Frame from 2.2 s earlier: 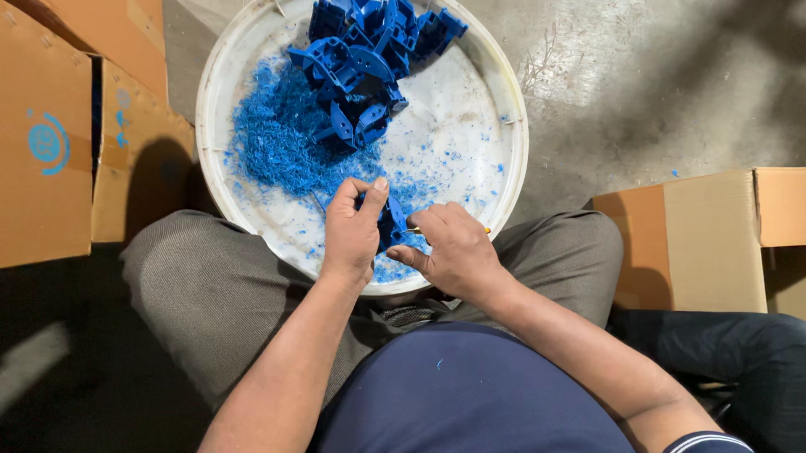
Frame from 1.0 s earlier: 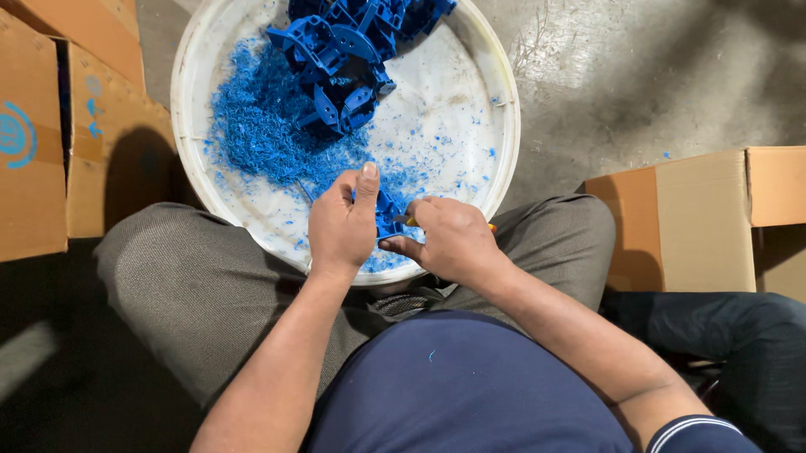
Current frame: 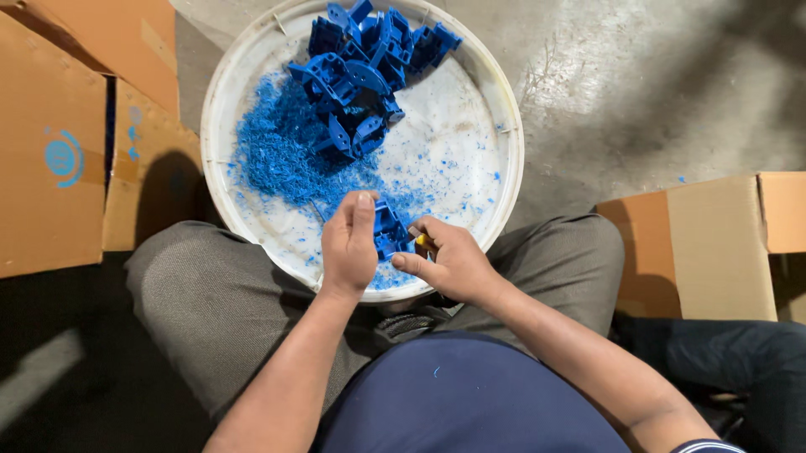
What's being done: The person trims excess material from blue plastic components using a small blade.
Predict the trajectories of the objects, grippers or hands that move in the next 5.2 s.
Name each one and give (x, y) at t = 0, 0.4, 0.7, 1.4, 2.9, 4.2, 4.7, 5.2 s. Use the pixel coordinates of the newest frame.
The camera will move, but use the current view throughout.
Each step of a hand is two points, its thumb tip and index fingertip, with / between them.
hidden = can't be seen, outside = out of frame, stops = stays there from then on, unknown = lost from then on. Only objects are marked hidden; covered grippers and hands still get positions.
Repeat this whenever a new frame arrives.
blue plastic component: (389, 232) (392, 230) (364, 235) (350, 219) (357, 234) (360, 220) (360, 232) (367, 234)
yellow utility knife: (421, 240) (418, 226) (395, 242) (390, 237) (399, 255) (403, 233) (396, 250) (397, 247)
left hand: (364, 196)/(379, 199) (363, 233)/(345, 217) (335, 220)/(354, 222) (334, 201)/(328, 203) (343, 215)/(338, 214) (354, 213)/(343, 191) (342, 216)/(342, 217) (346, 215)/(345, 218)
right hand: (398, 264)/(415, 242) (401, 232)/(401, 243) (380, 247)/(376, 254) (408, 258)/(393, 232) (419, 274)/(401, 254) (413, 254)/(402, 239) (411, 268)/(403, 258) (410, 267)/(404, 252)

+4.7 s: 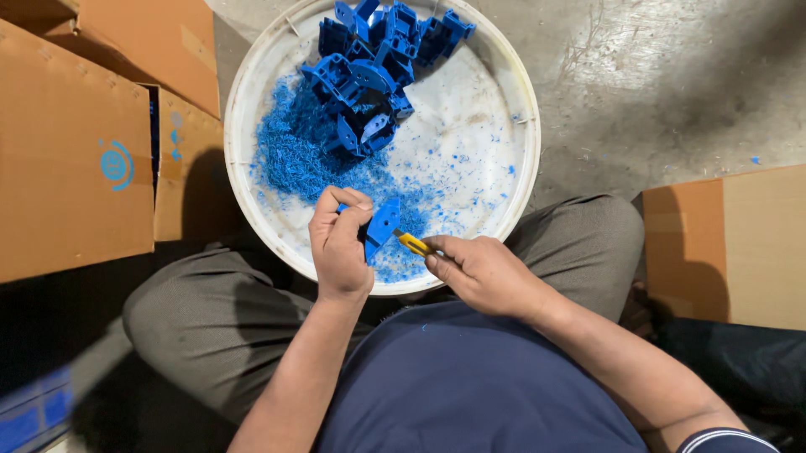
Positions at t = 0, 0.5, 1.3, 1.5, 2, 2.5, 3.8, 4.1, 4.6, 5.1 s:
blue plastic component: (379, 226) (385, 229) (385, 225) (379, 224) (408, 249) (403, 251) (392, 250) (395, 244) (397, 243) (387, 242)
yellow utility knife: (414, 244) (415, 240) (419, 238) (437, 236) (434, 216) (443, 211) (414, 261) (418, 247) (419, 246) (422, 240)
left hand: (362, 211)/(360, 212) (365, 211)/(363, 213) (364, 208)/(363, 213) (359, 210)/(356, 212) (382, 221)/(402, 214) (443, 284)/(410, 223) (423, 279)/(409, 232) (436, 259)/(410, 228) (442, 257)/(409, 227) (432, 257)/(396, 224)
right hand: (428, 262)/(423, 252) (428, 261)/(423, 246) (434, 257)/(432, 243) (440, 255)/(438, 240) (433, 242)/(433, 252) (453, 232)/(431, 236) (430, 271)/(426, 249) (433, 262)/(429, 240) (439, 263)/(429, 235) (439, 247)/(423, 241)

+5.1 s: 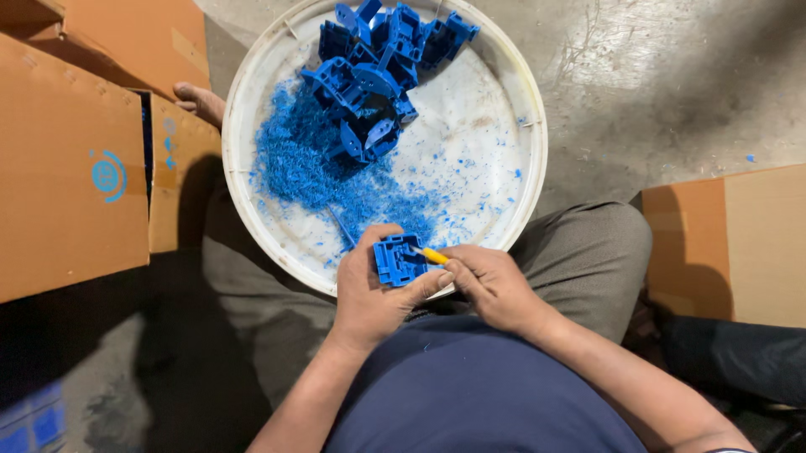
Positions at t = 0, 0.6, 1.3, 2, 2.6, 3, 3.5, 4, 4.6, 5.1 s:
blue plastic component: (399, 260) (402, 267) (403, 275) (399, 278) (399, 283) stops
yellow utility knife: (433, 255) (435, 266) (434, 274) (434, 274) (428, 277) (428, 274) (434, 278) (433, 277) stops
left hand: (446, 275)/(408, 241) (444, 284)/(410, 248) (441, 293)/(413, 251) (420, 284)/(404, 252) (416, 286)/(406, 255) (425, 287)/(408, 258) stops
right hand: (450, 263)/(434, 256) (446, 274)/(437, 256) (443, 283)/(436, 262) (446, 276)/(437, 267) (437, 280)/(438, 278) (444, 282)/(432, 265) (444, 280)/(440, 271) (442, 280)/(438, 271) (443, 278)/(439, 270) (445, 284)/(430, 261)

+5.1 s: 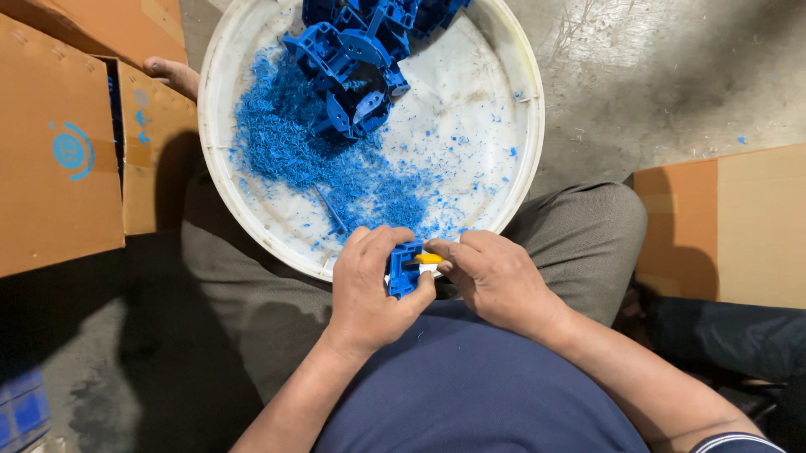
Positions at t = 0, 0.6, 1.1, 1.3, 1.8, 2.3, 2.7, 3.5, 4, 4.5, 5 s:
blue plastic component: (403, 268) (410, 259) (411, 262) (410, 258) (406, 250) (403, 259) (403, 259) (408, 235) (410, 232) (408, 239) (399, 243)
yellow utility knife: (429, 258) (437, 243) (429, 251) (429, 249) (444, 243) (435, 255) (434, 254) (430, 242) (435, 239) (431, 245) (422, 248)
left hand: (426, 271)/(411, 242) (457, 264)/(410, 232) (455, 269)/(416, 229) (452, 265)/(414, 228) (451, 268)/(410, 225) (447, 275)/(414, 238) (446, 274)/(414, 236) (433, 268)/(426, 220) (437, 268)/(427, 210) (438, 264)/(429, 212) (436, 263)/(411, 213)
right hand: (445, 271)/(430, 247) (450, 251)/(432, 237) (442, 253)/(438, 256) (444, 256)/(436, 250) (455, 253)/(442, 236) (448, 266)/(437, 242) (449, 267)/(437, 243) (441, 251)/(435, 240) (445, 249)/(440, 228) (443, 255)/(437, 230) (441, 259)/(430, 233)

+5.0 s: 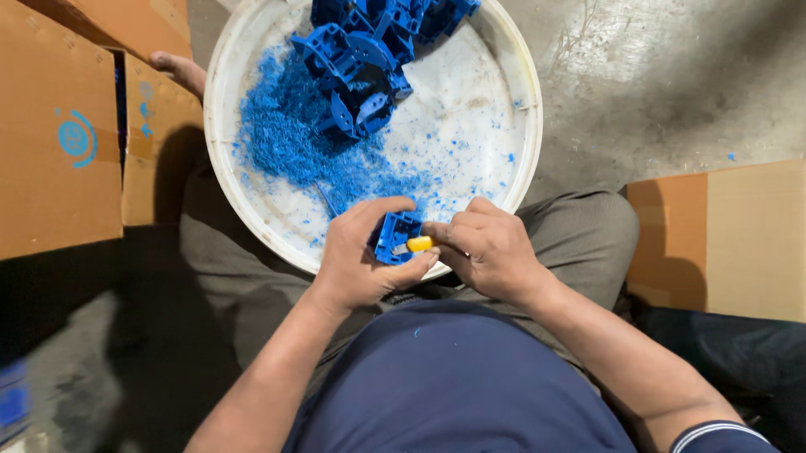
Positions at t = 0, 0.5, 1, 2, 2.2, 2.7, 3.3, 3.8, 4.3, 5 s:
blue plastic component: (397, 238) (393, 238) (399, 243) (398, 244) (396, 244) (354, 212) (415, 212) (387, 215) (380, 229) (374, 231)
yellow utility knife: (418, 244) (427, 236) (422, 247) (426, 247) (422, 246) (446, 231) (451, 188) (451, 193) (427, 215) (434, 214)
left hand: (432, 258)/(409, 209) (432, 266)/(408, 214) (434, 273)/(417, 220) (441, 271)/(405, 223) (439, 270)/(403, 221) (374, 236)/(353, 190) (414, 247)/(395, 198) (409, 227)/(379, 195) (394, 236)/(376, 205) (364, 202)/(368, 206)
right hand: (436, 256)/(426, 229) (438, 244)/(428, 229) (434, 255)/(432, 246) (435, 254)/(427, 245) (436, 256)/(433, 247) (454, 203)/(416, 219) (443, 207)/(436, 212) (459, 207)/(435, 198) (428, 220)/(424, 213) (436, 225)/(426, 204)

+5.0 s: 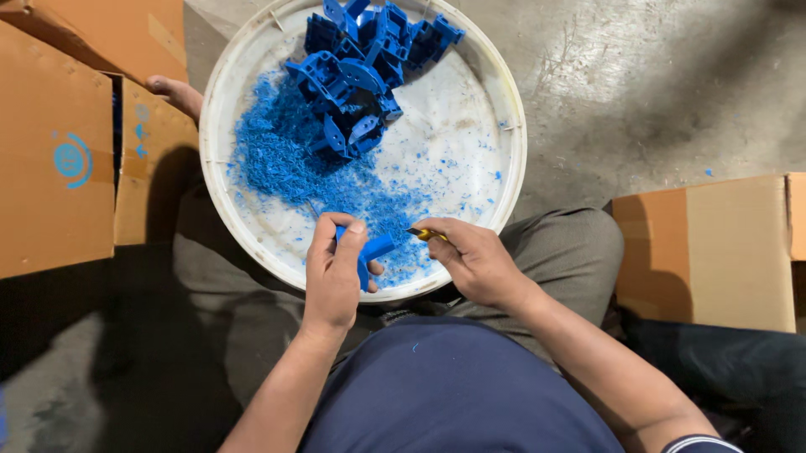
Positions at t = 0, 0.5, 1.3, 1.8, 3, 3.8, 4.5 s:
blue plastic component: (368, 252) (374, 260) (377, 262) (365, 270) (377, 278) stops
yellow utility knife: (426, 234) (416, 249) (417, 254) (430, 251) (444, 232) (433, 233) (421, 245)
left hand: (358, 223)/(361, 227) (353, 221)/(363, 246) (367, 226)/(370, 250) (345, 234)/(370, 242) (346, 230)/(381, 248) (343, 235)/(384, 249) (362, 234)/(382, 251)
right hand: (428, 244)/(418, 224) (414, 250)/(412, 246) (415, 257)/(412, 252) (421, 265)/(418, 249) (423, 250)/(415, 239) (417, 246)/(409, 238) (422, 251)/(425, 238)

